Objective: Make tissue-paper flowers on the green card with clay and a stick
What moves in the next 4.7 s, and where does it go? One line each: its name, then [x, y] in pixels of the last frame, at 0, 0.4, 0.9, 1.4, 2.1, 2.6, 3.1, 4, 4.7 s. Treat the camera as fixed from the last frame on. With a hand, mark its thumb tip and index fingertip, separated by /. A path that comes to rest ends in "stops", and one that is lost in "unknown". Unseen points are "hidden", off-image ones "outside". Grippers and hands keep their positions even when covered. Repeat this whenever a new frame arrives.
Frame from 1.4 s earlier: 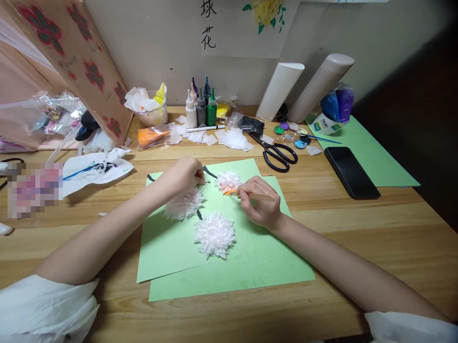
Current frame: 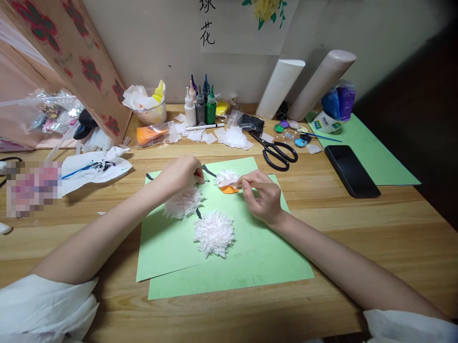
wooden craft stick: [254, 189] [257, 185] [267, 191] [277, 192] [258, 183] [253, 180] [256, 182] stops
left hand: [198, 180]/[200, 181] [198, 180]/[201, 181] [226, 182]/[223, 183] [225, 179]/[227, 180] [225, 183]/[223, 186] stops
right hand: [244, 183]/[238, 188] [245, 183]/[239, 189] [251, 186]/[243, 193] [263, 185]/[253, 190] [245, 181]/[239, 189] [241, 179]/[234, 185] [243, 181]/[238, 188] stops

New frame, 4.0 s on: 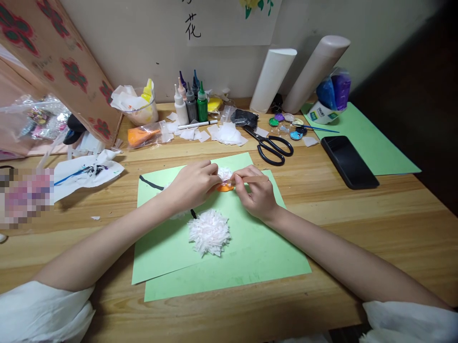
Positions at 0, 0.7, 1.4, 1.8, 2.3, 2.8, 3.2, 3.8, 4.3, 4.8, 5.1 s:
wooden craft stick: [250, 179] [250, 180] [242, 175] [260, 169] [258, 170] [255, 171] [252, 173] [258, 175] [244, 188] [243, 182] [250, 175]
small white tissue square: hidden hidden hidden hidden hidden [186, 139] [196, 155] [226, 190] [227, 181] [222, 178] hidden
left hand: [220, 184]/[219, 184] [220, 181]/[218, 182] [215, 176]/[214, 178] [193, 153]/[193, 151] [190, 152]/[193, 136] [185, 142]/[186, 139] [189, 147]/[190, 149] [222, 185]/[228, 177] [222, 184]/[230, 178] [213, 172]/[216, 168] [195, 173]/[194, 174]
right hand: [237, 179]/[232, 185] [237, 178]/[231, 186] [232, 176]/[227, 182] [251, 167]/[243, 173] [250, 169]/[242, 175] [249, 168]/[241, 176] [248, 170]/[240, 177] [261, 171]/[251, 177] [236, 187]/[230, 192] [235, 182]/[229, 186] [240, 176]/[234, 184]

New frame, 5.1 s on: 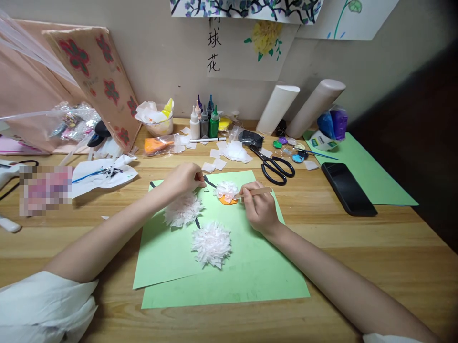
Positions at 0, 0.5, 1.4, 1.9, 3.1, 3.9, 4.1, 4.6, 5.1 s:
wooden craft stick: [255, 191] [252, 189] [253, 194] [255, 188] [260, 194] [241, 197] [242, 197] [242, 197] [245, 186]
left hand: [203, 184]/[202, 185] [202, 184]/[202, 185] [202, 184]/[201, 185] [204, 184]/[201, 184] [210, 181]/[222, 188] [209, 183]/[216, 189] [201, 178]/[200, 178] [207, 181]/[200, 181] [194, 173]/[191, 177]
right hand: [246, 191]/[240, 198] [244, 189]/[239, 197] [245, 194]/[241, 200] [250, 187]/[245, 195] [260, 192]/[251, 199] [236, 198]/[229, 201] [234, 197]/[228, 201] [237, 196]/[228, 200] [240, 188]/[232, 195]

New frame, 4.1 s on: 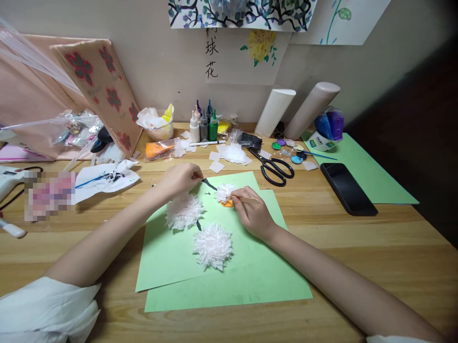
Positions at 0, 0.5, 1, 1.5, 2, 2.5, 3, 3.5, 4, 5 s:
wooden craft stick: [242, 198] [242, 198] [245, 188] [238, 193] [251, 180] [258, 184] [257, 183] [255, 187] [259, 172] [246, 179]
left hand: [201, 180]/[201, 181] [207, 184]/[201, 184] [194, 176]/[191, 180] [193, 174]/[190, 177] [187, 169]/[188, 177] [185, 169]/[186, 182] [182, 170]/[185, 183] [182, 168]/[186, 178] [184, 169]/[183, 181] [188, 169]/[187, 180]
right hand: [235, 199]/[228, 203] [237, 197]/[229, 202] [239, 189]/[232, 197] [236, 194]/[230, 205] [256, 170]/[254, 179] [248, 179]/[247, 182] [251, 180]/[252, 184] [246, 181]/[245, 184] [248, 168]/[241, 173] [232, 179]/[233, 177]

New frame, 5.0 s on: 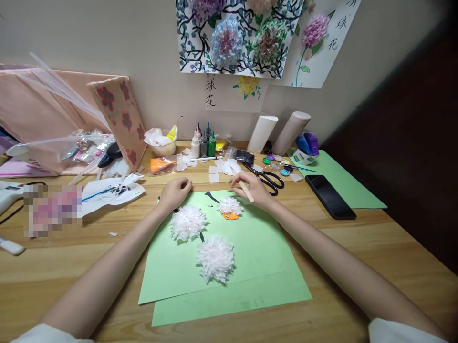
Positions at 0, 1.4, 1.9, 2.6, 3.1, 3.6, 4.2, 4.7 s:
wooden craft stick: [245, 189] [275, 214] [270, 226] [262, 215] [268, 232] [261, 224] [271, 230] [281, 231]
right hand: [232, 189]/[233, 187] [259, 202]/[252, 204] [259, 215]/[246, 229] [250, 203]/[247, 221] [258, 219]/[255, 237] [250, 214]/[246, 229] [263, 217]/[259, 236] [276, 216]/[269, 236]

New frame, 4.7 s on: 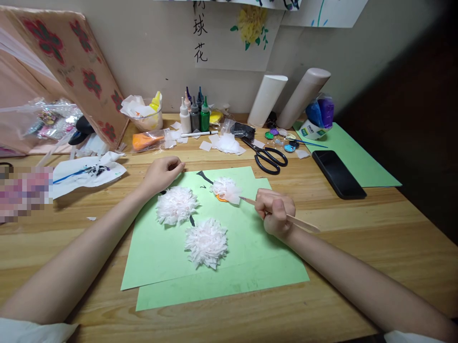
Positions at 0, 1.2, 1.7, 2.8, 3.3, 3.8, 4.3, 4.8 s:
wooden craft stick: [281, 214] [258, 197] [262, 202] [254, 173] [233, 151] [246, 175] [254, 176] [248, 178]
green card with tissue flowers: [195, 226] [195, 226] [195, 226] [185, 240] [183, 239] [202, 232] stops
pile of white tissue squares: [227, 144] [227, 144] [227, 144] [227, 144] [215, 144] [225, 171] stops
left hand: [184, 164]/[180, 173] [184, 165]/[175, 173] [185, 165]/[175, 173] [188, 167]/[179, 179] [189, 183]/[180, 181] [193, 175]/[182, 179] stops
right hand: [275, 197]/[265, 220] [242, 184]/[244, 205] [246, 187]/[245, 209] [240, 167]/[243, 164] [228, 149]/[226, 148] [236, 180]/[237, 172] [244, 175]/[244, 176] [239, 174]/[238, 176]

